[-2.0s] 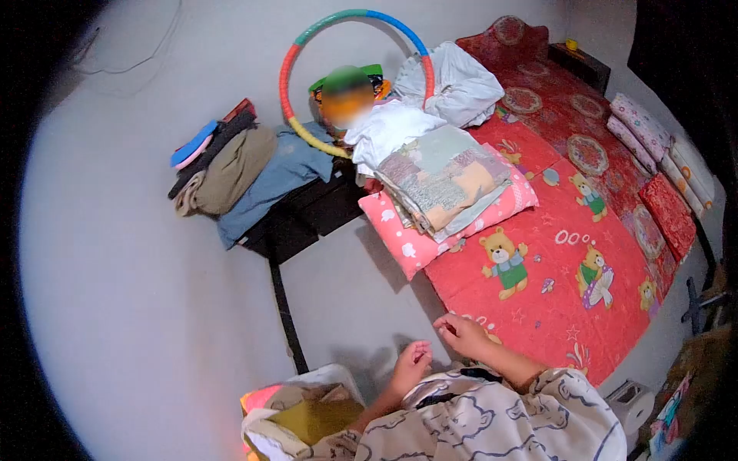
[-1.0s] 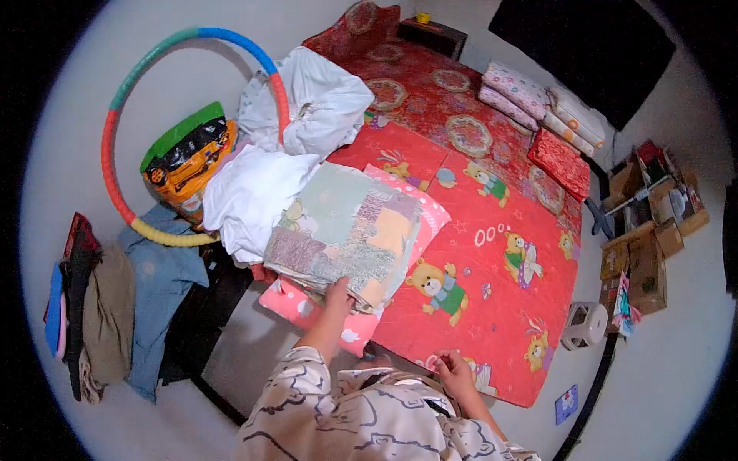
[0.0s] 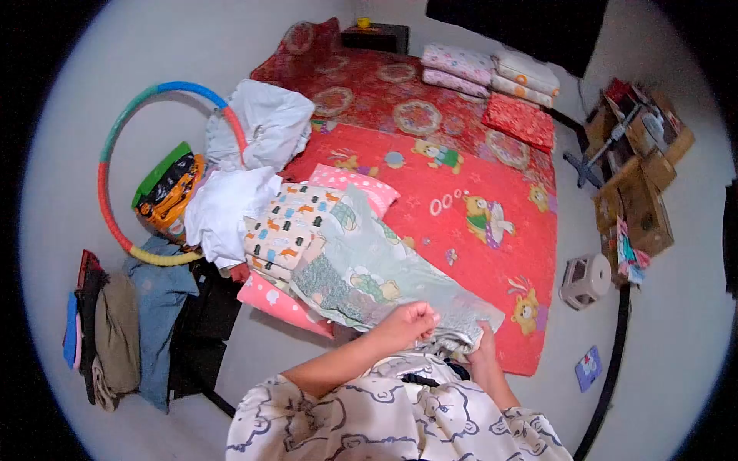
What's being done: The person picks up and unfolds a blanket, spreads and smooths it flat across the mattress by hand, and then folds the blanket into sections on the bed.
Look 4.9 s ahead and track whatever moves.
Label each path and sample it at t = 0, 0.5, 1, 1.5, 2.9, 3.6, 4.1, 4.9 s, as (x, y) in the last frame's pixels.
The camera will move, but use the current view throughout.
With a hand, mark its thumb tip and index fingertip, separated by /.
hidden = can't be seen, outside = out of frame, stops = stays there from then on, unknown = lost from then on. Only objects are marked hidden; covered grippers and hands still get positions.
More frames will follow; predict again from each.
pastel patchwork blanket: (381, 277) (536, 274) (488, 290) (491, 286) (503, 292) (583, 286) (580, 314) (572, 275)
left hand: (436, 318)/(433, 325) (657, 399)/(637, 417) (670, 374)/(661, 377) (641, 399)/(671, 357) (400, 354)/(408, 346) (501, 350)/(492, 321) (482, 353)/(482, 334) (477, 321)/(485, 311)
right hand: (478, 318)/(465, 311) (536, 288)/(536, 270) (473, 339)/(478, 328) (465, 350)/(471, 343) (484, 335)/(488, 338) (536, 288)/(525, 278) (540, 339)/(524, 322) (602, 237)/(596, 231)

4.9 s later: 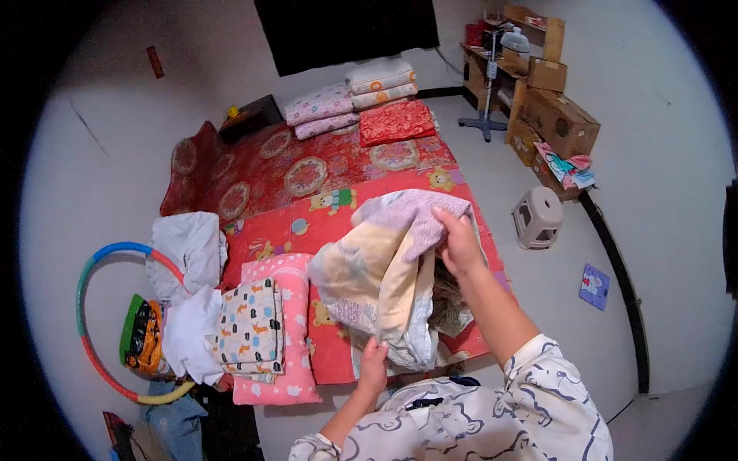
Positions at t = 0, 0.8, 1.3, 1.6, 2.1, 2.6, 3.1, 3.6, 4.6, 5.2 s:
pastel patchwork blanket: (386, 277) (398, 328) (402, 305) (381, 254) (377, 258) (388, 271) (383, 281) (380, 283) (398, 296) (391, 300)
left hand: (386, 341)/(390, 328) (397, 364)/(419, 357) (377, 355)/(398, 349) (387, 337)/(412, 331) (359, 310)/(371, 299) (403, 322)/(399, 308) (394, 348)/(398, 338) (381, 338)/(384, 335) (286, 305)/(290, 297) (396, 345)/(360, 344)
right hand: (437, 206)/(428, 205) (486, 307)/(462, 307) (433, 203)/(418, 205) (341, 144)/(329, 134) (411, 319)/(408, 316) (428, 327)/(417, 330) (416, 339)/(414, 335) (422, 328)/(417, 324) (537, 261)/(521, 258) (473, 316)/(457, 306)

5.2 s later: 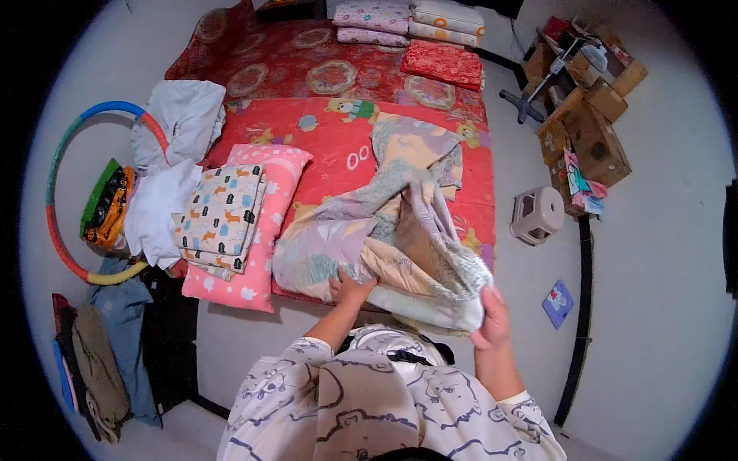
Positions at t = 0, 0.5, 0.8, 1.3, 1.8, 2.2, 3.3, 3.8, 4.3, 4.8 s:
pastel patchwork blanket: (394, 230) (432, 231) (400, 218) (391, 210) (376, 221) (374, 225) (352, 169) (365, 230) (392, 244) (392, 256)
left hand: (374, 278)/(337, 265) (318, 260)/(313, 254) (220, 159)/(217, 152) (190, 141)/(190, 136) (400, 250)/(400, 253) (375, 268)/(385, 258) (352, 316)/(372, 310) (345, 252)/(350, 246) (405, 301)/(429, 281) (384, 260)/(381, 243)
right hand: (489, 283)/(473, 265) (593, 280)/(581, 261) (610, 301)/(604, 287) (613, 301)/(608, 286) (382, 339)/(373, 330) (421, 285)/(406, 289) (327, 124)/(316, 102) (381, 266)/(374, 244) (453, 249)/(414, 252) (424, 280)/(418, 263)

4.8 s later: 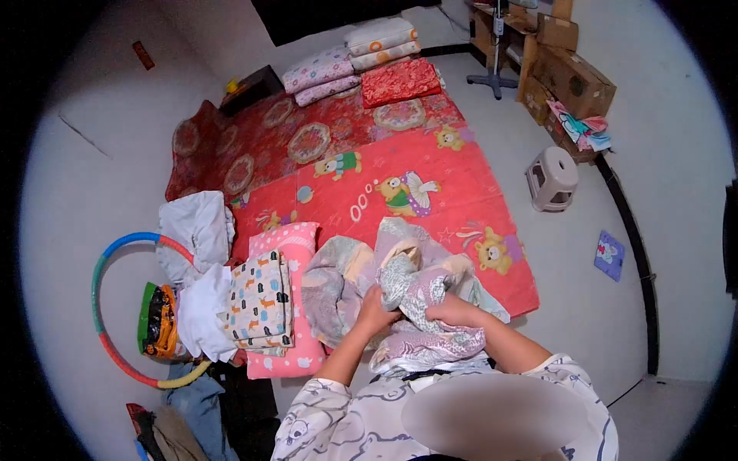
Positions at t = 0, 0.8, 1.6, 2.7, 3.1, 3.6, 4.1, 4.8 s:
pastel patchwork blanket: (398, 294) (379, 246) (401, 273) (371, 254) (353, 262) (382, 274) (394, 280) (427, 279)
left hand: (396, 299)/(390, 284) (217, 221)/(212, 228) (370, 308)/(359, 302) (227, 272)/(227, 272) (416, 309)/(408, 284) (404, 293)/(410, 287) (517, 328)/(522, 312) (411, 302)/(391, 272)
right hand: (427, 308)/(421, 292) (544, 195)/(538, 186) (515, 274)/(500, 257) (517, 176)/(508, 174) (419, 218)/(412, 221) (486, 245)/(476, 242) (482, 314)/(493, 284) (562, 222)/(540, 209)

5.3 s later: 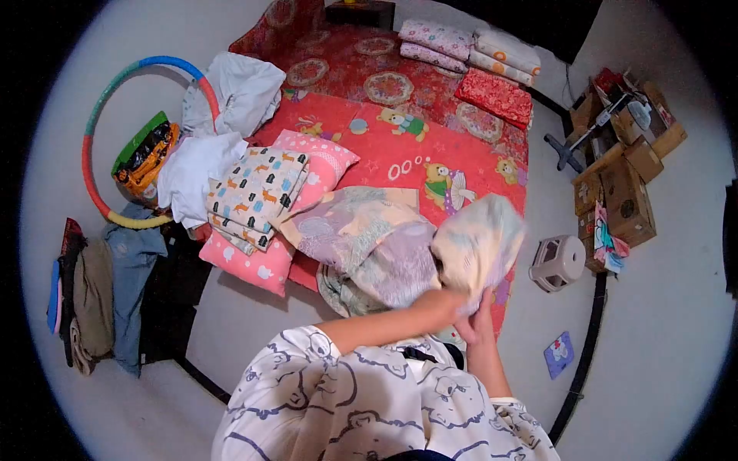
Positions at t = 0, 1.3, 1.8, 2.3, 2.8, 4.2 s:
pastel patchwork blanket: (398, 251) (385, 203) (426, 228) (442, 258) (427, 252) (439, 157)
left hand: (462, 308)/(458, 302) (147, 180)/(149, 169) (349, 223)/(344, 195) (404, 275)/(409, 269) (361, 222)/(383, 204) (389, 277)/(392, 270)
right hand: (486, 281)/(465, 275) (676, 245)/(666, 225) (537, 221)/(526, 216) (444, 295)/(423, 303) (510, 247)/(507, 240) (513, 22)/(509, 18)

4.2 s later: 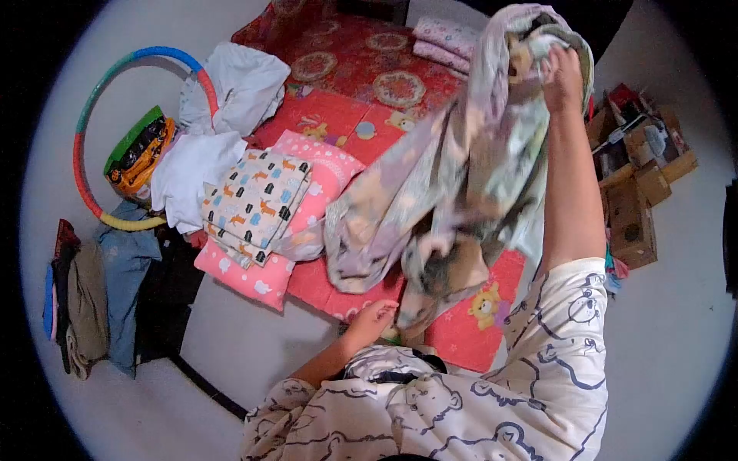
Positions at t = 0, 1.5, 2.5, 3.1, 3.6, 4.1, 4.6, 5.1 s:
pastel patchwork blanket: (455, 190) (431, 172) (437, 214) (455, 241) (498, 277) (487, 283) (463, 264) (448, 255)
left hand: (392, 311)/(395, 304) (235, 217)/(255, 192) (376, 300)/(382, 300) (389, 342)/(409, 326) (408, 364)/(422, 335) (423, 324)/(414, 305) (479, 370)/(491, 348) (395, 316)/(392, 320)
right hand: (557, 48)/(551, 40) (454, 245)/(426, 251) (325, 305)/(331, 293) (449, 335)/(416, 340) (576, 294)/(568, 277) (579, 392)/(581, 365) (548, 365)/(530, 357) (543, 361)/(530, 337)

